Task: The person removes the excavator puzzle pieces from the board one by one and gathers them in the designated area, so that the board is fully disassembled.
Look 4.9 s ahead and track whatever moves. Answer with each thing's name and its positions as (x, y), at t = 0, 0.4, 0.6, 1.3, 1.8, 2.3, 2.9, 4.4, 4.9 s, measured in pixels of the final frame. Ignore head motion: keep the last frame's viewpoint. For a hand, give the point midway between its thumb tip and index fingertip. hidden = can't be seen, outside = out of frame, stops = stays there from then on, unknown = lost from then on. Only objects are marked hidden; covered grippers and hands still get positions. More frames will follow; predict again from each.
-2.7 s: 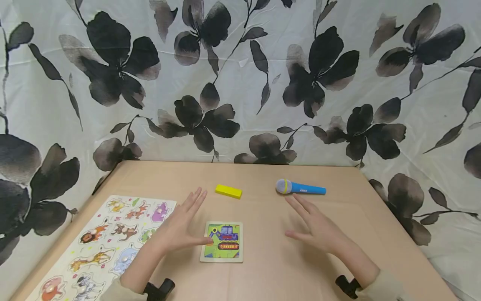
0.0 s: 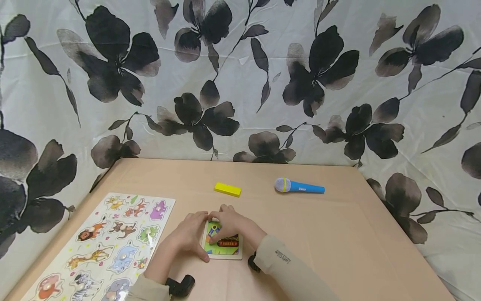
green jigsaw corner piece with excavator arm: (214, 227) (214, 227) (214, 227) (214, 227) (214, 227) (215, 224) (215, 224) (241, 215) (260, 215)
right hand: (206, 234) (209, 232) (210, 232) (211, 232) (212, 231) (211, 227) (211, 226) (239, 217) (259, 216)

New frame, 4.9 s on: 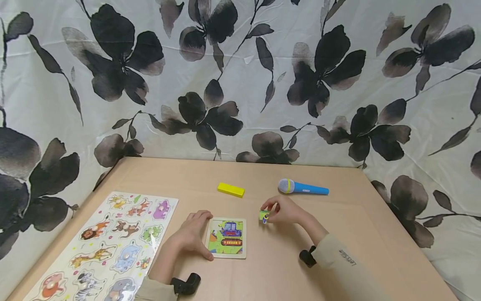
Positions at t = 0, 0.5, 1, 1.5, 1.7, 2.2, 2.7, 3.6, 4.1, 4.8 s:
green jigsaw corner piece with excavator arm: (264, 217) (272, 220) stops
right hand: (263, 217) (272, 220) (272, 219) (272, 219) (272, 218) (270, 218) (258, 218) (234, 223) (225, 227) (224, 229)

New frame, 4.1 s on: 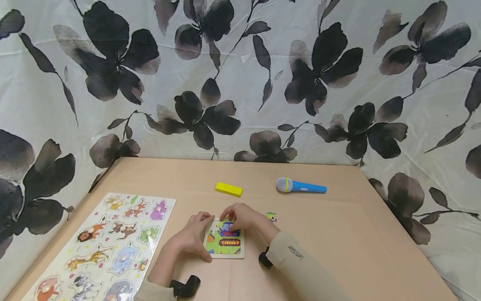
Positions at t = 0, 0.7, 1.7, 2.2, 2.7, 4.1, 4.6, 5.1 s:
jigsaw edge piece with purple cab window: (226, 226) (226, 226) (225, 225) (225, 224) (225, 224) (237, 224) (253, 221) (271, 219)
right hand: (223, 227) (222, 229) (222, 229) (222, 228) (220, 229) (234, 226) (252, 224) (272, 221)

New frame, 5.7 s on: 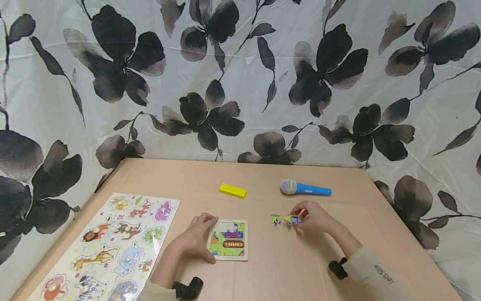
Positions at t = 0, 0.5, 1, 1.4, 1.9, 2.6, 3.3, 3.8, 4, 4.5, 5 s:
right hand: (294, 222) (295, 223) (296, 223) (297, 224) (296, 222) (281, 221) (250, 227) (238, 231) stops

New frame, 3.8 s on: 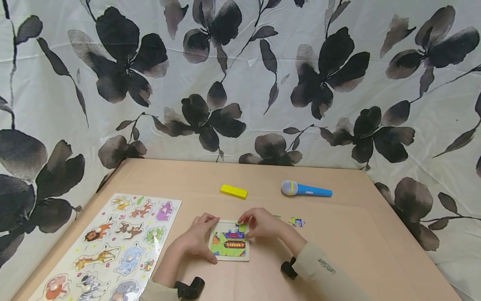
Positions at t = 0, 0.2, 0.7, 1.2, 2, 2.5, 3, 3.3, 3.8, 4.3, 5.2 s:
green jigsaw corner piece with purple tabs: (241, 228) (241, 228) (241, 229) (241, 228) (241, 228) (244, 226) (251, 226) (262, 223) (280, 222) (301, 224) (320, 224)
right hand: (240, 231) (238, 230) (237, 233) (238, 234) (238, 230) (242, 229) (249, 227) (261, 226) (281, 223) (301, 226) (320, 227)

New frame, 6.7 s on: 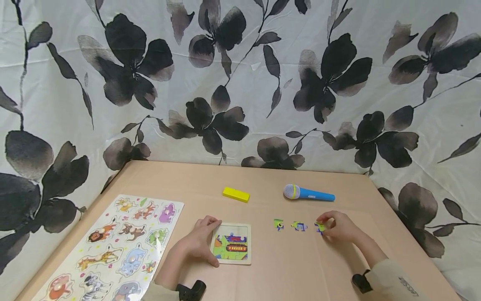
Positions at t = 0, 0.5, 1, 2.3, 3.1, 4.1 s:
right hand: (320, 230) (310, 228) (294, 229) (240, 238) (223, 244) (222, 245)

